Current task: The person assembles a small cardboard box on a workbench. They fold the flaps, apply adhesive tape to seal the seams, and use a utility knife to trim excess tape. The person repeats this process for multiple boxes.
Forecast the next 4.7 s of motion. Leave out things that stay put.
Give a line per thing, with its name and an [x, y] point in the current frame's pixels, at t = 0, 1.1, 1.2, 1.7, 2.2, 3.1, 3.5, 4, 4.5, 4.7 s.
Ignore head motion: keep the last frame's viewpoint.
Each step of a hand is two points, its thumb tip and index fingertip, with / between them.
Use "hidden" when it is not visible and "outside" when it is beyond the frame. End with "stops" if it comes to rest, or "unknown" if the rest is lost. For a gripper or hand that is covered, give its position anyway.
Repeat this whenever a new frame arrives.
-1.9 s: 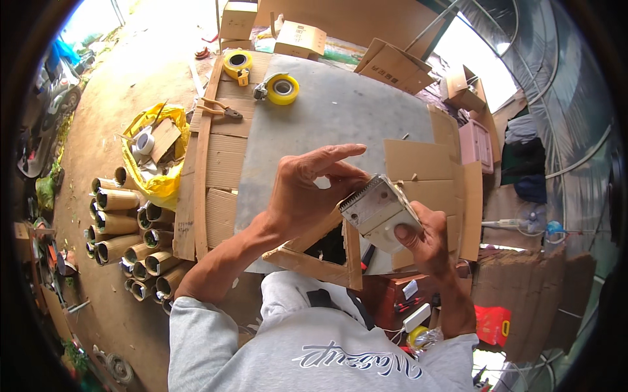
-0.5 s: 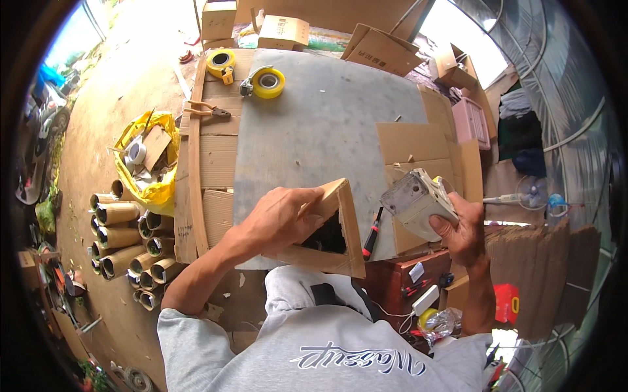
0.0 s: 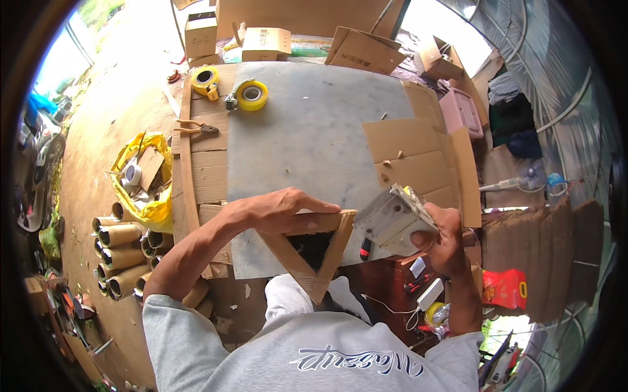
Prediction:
triangular cardboard box: [312, 250] [313, 242] [313, 242] [313, 242] [313, 242] [313, 242] [327, 243] [332, 251] [334, 250] [334, 246]
white metal tape dispenser: [395, 221] [377, 211] [376, 211] [387, 246] [380, 268] [367, 261] [360, 256] [371, 278] [350, 275] [340, 265]
left hand: [318, 226]/[339, 208] [359, 173]/[355, 184] [359, 177]/[352, 188] [332, 176]/[324, 180] [307, 182]/[299, 189] [298, 185]/[299, 170] [324, 256]/[318, 205] [326, 253]/[330, 213] [324, 254]/[332, 207] [331, 250]/[331, 202]
right hand: [410, 235]/[413, 223] [390, 224]/[395, 217] [391, 221]/[393, 214] [406, 244]/[391, 257] [394, 265]/[378, 275] [380, 254]/[365, 270] [375, 249]/[360, 265] [384, 271]/[369, 285] [362, 268]/[350, 279] [350, 254]/[335, 265]

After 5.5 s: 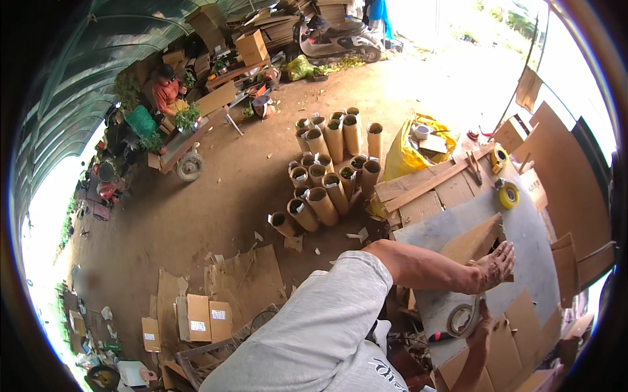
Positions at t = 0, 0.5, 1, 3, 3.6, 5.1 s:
triangular cardboard box: [475, 249] [481, 250] [470, 259] [452, 255] [440, 268] [436, 260]
white metal tape dispenser: [464, 318] [438, 290] [402, 347] hidden [375, 338] [431, 307]
left hand: [502, 274]/[513, 258] [488, 272]/[502, 256] [503, 264]/[503, 261] [469, 279]/[478, 271] [450, 308]/[467, 306] [471, 290]/[469, 288]
right hand: [484, 303]/[473, 304] [430, 299]/[425, 308] [411, 351]/[403, 343] [421, 287]/[411, 293] [380, 343]/[372, 338] [435, 313]/[421, 311]

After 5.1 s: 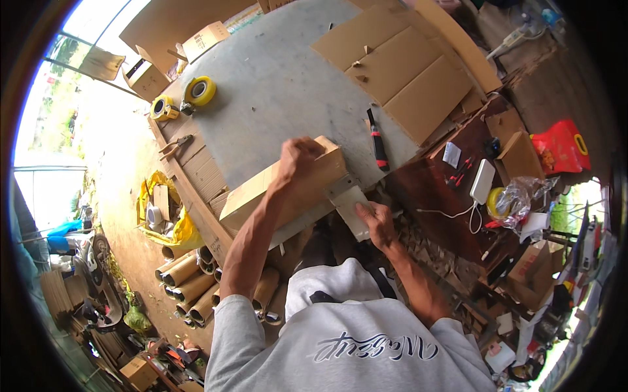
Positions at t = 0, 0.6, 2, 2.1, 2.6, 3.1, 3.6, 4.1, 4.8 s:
triangular cardboard box: [286, 192] [286, 192] [284, 191] [283, 191] [276, 183] [276, 167] [273, 151] [290, 182] [288, 190]
white metal tape dispenser: [351, 208] [346, 205] [337, 191] [337, 190] [331, 182] [349, 210] [337, 188] [343, 196] [338, 191]
left hand: [322, 149]/[320, 151] [316, 142]/[311, 144] [329, 160]/[323, 151] [316, 163]/[309, 159] [281, 141]/[276, 148] [275, 122]/[266, 137] [269, 108]/[258, 126] [290, 147]/[284, 147] [301, 176]/[295, 172]
right hand: [359, 206]/[358, 216] [353, 201]/[351, 212] [343, 189]/[339, 197] [343, 190]/[341, 197] [340, 180]/[338, 191] [358, 207]/[354, 218] [344, 185]/[344, 197] [347, 190]/[347, 200] [345, 190]/[344, 195]

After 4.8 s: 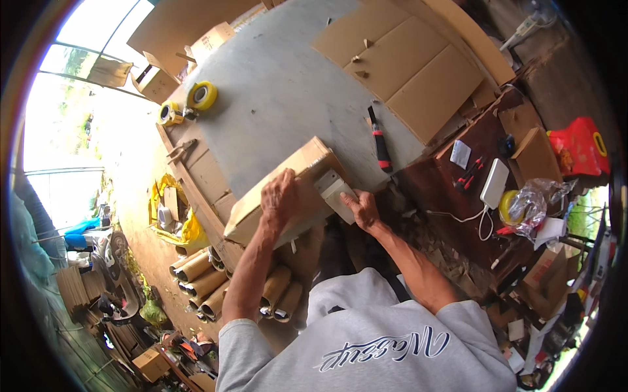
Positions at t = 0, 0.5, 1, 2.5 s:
triangular cardboard box: [287, 193] [280, 187] [272, 171] [278, 183]
white metal tape dispenser: [337, 195] [353, 212] [351, 213] [341, 207]
left hand: [297, 180]/[291, 177] [276, 149]/[272, 156] [263, 129]/[262, 139] [280, 145]/[273, 155]
right hand: [342, 195]/[343, 198] [361, 211]/[363, 219] [358, 210]/[360, 221] [350, 207]/[348, 211]

